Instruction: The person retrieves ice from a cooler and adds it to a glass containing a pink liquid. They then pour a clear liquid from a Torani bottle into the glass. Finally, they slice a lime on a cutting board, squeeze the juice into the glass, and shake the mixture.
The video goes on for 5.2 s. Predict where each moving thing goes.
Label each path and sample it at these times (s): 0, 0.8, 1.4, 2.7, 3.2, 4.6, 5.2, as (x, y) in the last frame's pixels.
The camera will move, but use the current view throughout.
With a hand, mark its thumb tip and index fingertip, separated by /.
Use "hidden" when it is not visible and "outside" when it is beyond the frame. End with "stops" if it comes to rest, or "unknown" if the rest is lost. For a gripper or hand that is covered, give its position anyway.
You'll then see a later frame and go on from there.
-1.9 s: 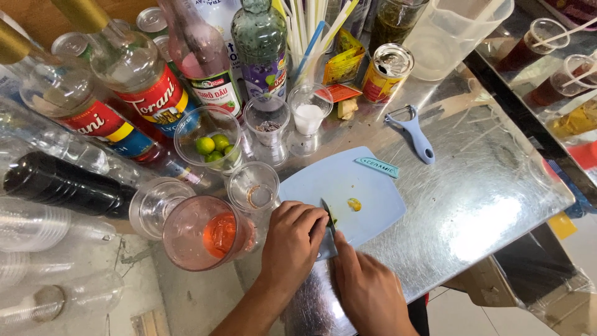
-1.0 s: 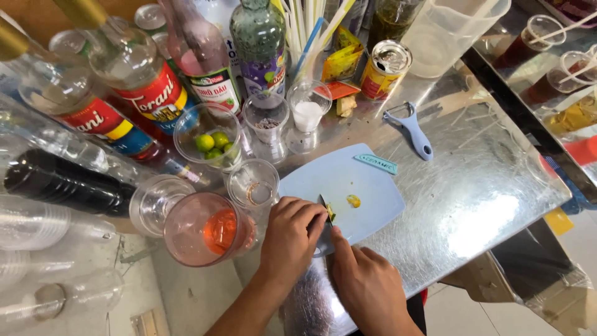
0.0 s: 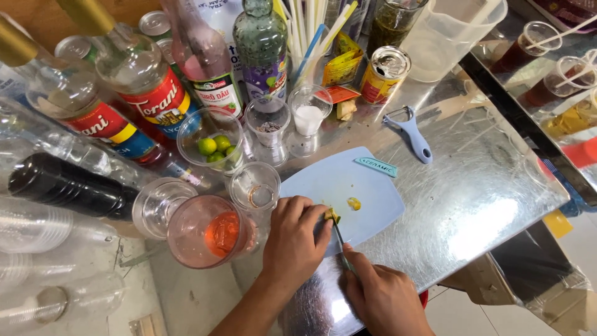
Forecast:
small knife with teal handle: (342, 245) (344, 254) (384, 205) (389, 249) stops
right hand: (351, 276)/(347, 248) (359, 292)/(350, 261) (388, 234)/(388, 208) (334, 214)/(330, 217) (334, 215)/(333, 226) (342, 213)/(339, 218) (336, 225)/(329, 209)

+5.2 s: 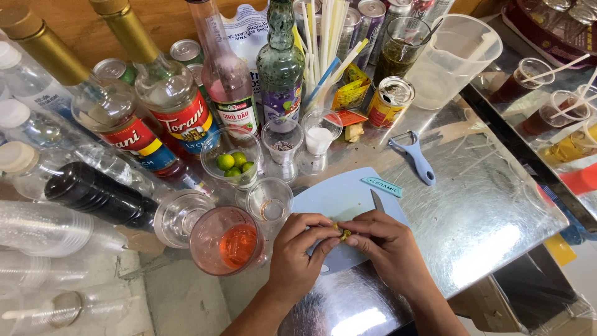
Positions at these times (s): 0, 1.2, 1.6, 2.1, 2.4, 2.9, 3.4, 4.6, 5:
thin lime wedge: (343, 233) (316, 222) hidden hidden hidden hidden hidden (221, 226) (235, 214)
left hand: (339, 237)/(339, 230) (328, 232)/(335, 218) (327, 238)/(325, 236) (335, 240)/(327, 240) (333, 240)/(326, 241) (332, 238)/(325, 232) (331, 239)/(325, 228) (325, 245)/(321, 241) (349, 322)/(343, 316)
right hand: (347, 239)/(340, 224) (311, 228)/(312, 213) (241, 217)/(240, 236) (247, 223)/(240, 234) (241, 220)/(237, 229) (236, 217)/(234, 221) (250, 218)/(251, 228) (219, 239)/(188, 232) (240, 218)/(242, 204)

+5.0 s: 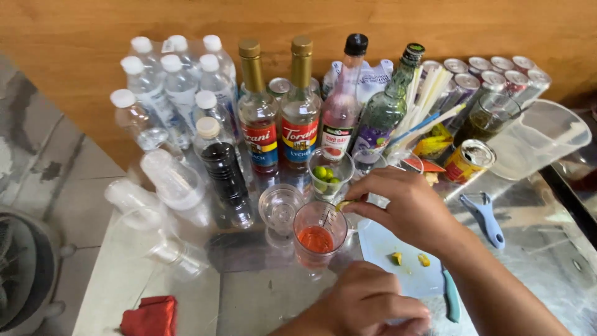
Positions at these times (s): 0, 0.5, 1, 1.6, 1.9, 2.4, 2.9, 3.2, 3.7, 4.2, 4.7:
thin lime wedge: (342, 205) (340, 191) (345, 183) (369, 216) (368, 215) (369, 214) (368, 217) (370, 215) (371, 212) (360, 214) (374, 195)
left hand: (424, 314)/(421, 306) (352, 199)/(346, 192) (351, 188)/(349, 178) (352, 207)/(357, 212) (352, 212)/(351, 210) (356, 208)/(356, 209) (359, 218)/(368, 207) (363, 220)/(363, 208) (367, 217)/(361, 204) (349, 215)/(348, 207) (370, 201)/(371, 196)
right hand: (345, 210)/(349, 200) (353, 199)/(353, 187) (372, 194)/(369, 188) (378, 225)/(377, 224) (378, 222)/(378, 223) (381, 222)/(380, 222) (379, 218)/(375, 215) (381, 221)/(376, 217) (377, 219)/(371, 214) (367, 223)/(369, 214) (386, 205)/(391, 202)

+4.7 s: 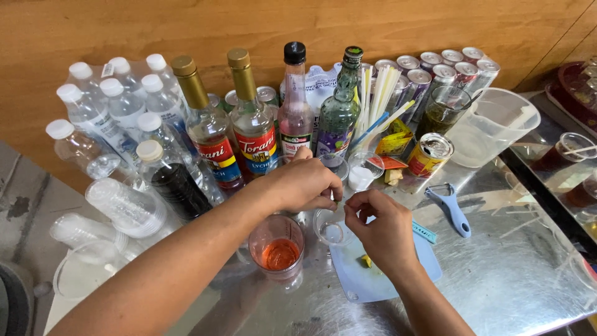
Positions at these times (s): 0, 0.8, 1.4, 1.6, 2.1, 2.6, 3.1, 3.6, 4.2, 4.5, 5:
thin lime wedge: (334, 200) (352, 154) (354, 172) (356, 171) (356, 179) (349, 174) (347, 175) (344, 175) (345, 173) (330, 173) (339, 166)
empty clear plastic cup: (331, 227) (353, 178) (367, 194) (362, 192) (364, 200) (366, 203) (348, 200) (360, 198) (343, 199) (346, 191) (346, 190)
left hand: (331, 207)/(332, 202) (346, 159)/(340, 150) (350, 170)/(346, 169) (354, 171)/(349, 171) (355, 183)/(344, 179) (348, 177)/(343, 176) (341, 173)/(337, 168) (344, 180)/(338, 179) (337, 167)/(336, 167) (328, 177)/(324, 173) (336, 168)/(333, 166)
right hand: (348, 208)/(352, 206) (359, 198)/(374, 164) (374, 225)/(394, 184) (393, 205)/(375, 182) (388, 222)/(388, 193) (382, 234)/(392, 183) (376, 193)/(350, 188) (384, 207)/(374, 182) (375, 195)/(349, 180) (361, 206)/(364, 172) (385, 186)/(354, 170)

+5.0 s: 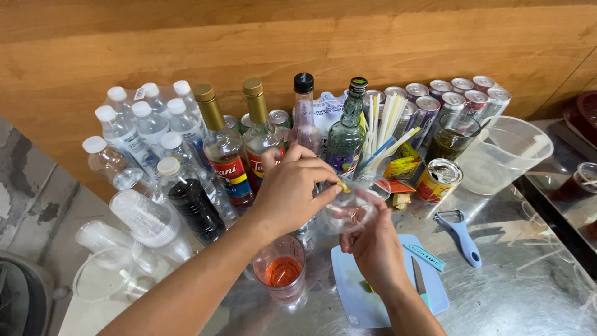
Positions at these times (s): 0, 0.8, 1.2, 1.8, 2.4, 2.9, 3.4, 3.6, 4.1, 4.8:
thin lime wedge: (343, 188) (341, 195) (334, 189) (332, 180) (322, 178) (318, 192) (385, 301) (385, 296) (372, 284) (540, 323)
small yellowish lime end slice: hidden hidden hidden hidden hidden hidden (398, 284) (397, 283) (387, 273) (537, 323)
empty clear plastic cup: (348, 211) (344, 220) (340, 215) (349, 205) (340, 232) (320, 249) (320, 243) stops
left hand: (340, 189)/(338, 187) (338, 198)/(337, 194) (331, 195)/(330, 186) (328, 184)/(323, 188) (316, 181)/(317, 185) (312, 193)/(318, 200) (382, 303)/(394, 305) (379, 295)/(386, 287) (366, 286)/(369, 283) (370, 294)/(369, 285)
right hand: (388, 209)/(359, 191) (387, 206)/(357, 195) (368, 211)/(354, 200) (361, 227)/(368, 197) (332, 254)/(333, 217) (319, 277)/(322, 236) (410, 285)/(399, 267) (404, 288)/(397, 274) (389, 282)/(387, 278) (532, 331)/(548, 332)

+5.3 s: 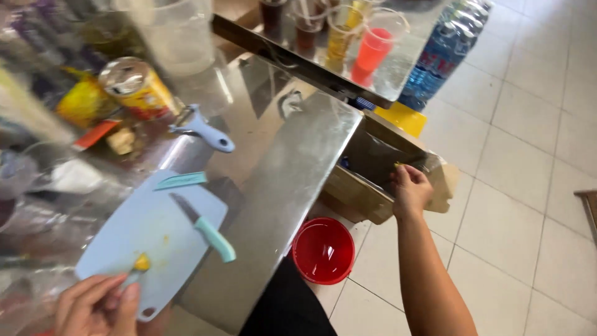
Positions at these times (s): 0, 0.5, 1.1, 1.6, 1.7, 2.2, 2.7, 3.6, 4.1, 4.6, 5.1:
small knife with teal handle: (202, 227) (202, 227) (202, 227) (202, 227) (202, 227) (202, 227) (202, 227) (202, 227) (202, 227) (179, 198) (209, 191)
light blue cutting board: (154, 243) (154, 243) (154, 243) (154, 243) (154, 243) (154, 243) (154, 243) (154, 243) (161, 245) (153, 217) (168, 197)
teal knife sheath: (181, 181) (181, 181) (181, 181) (181, 181) (181, 181) (181, 181) (181, 181) (181, 181) (181, 181) (164, 168) (181, 150)
left hand: (134, 281)/(122, 276) (127, 280)/(116, 276) (126, 295)/(121, 284) (100, 335)/(81, 320) outside outside outside outside outside outside outside
right hand: (400, 163)/(403, 165) (412, 159)/(411, 164) (267, 177)/(260, 165) (37, 258)/(16, 249) (35, 259)/(4, 250) (38, 311)/outside outside (36, 315)/(20, 270) (171, 301)/(173, 214) (158, 266)/(174, 187) (173, 171)/(166, 145)

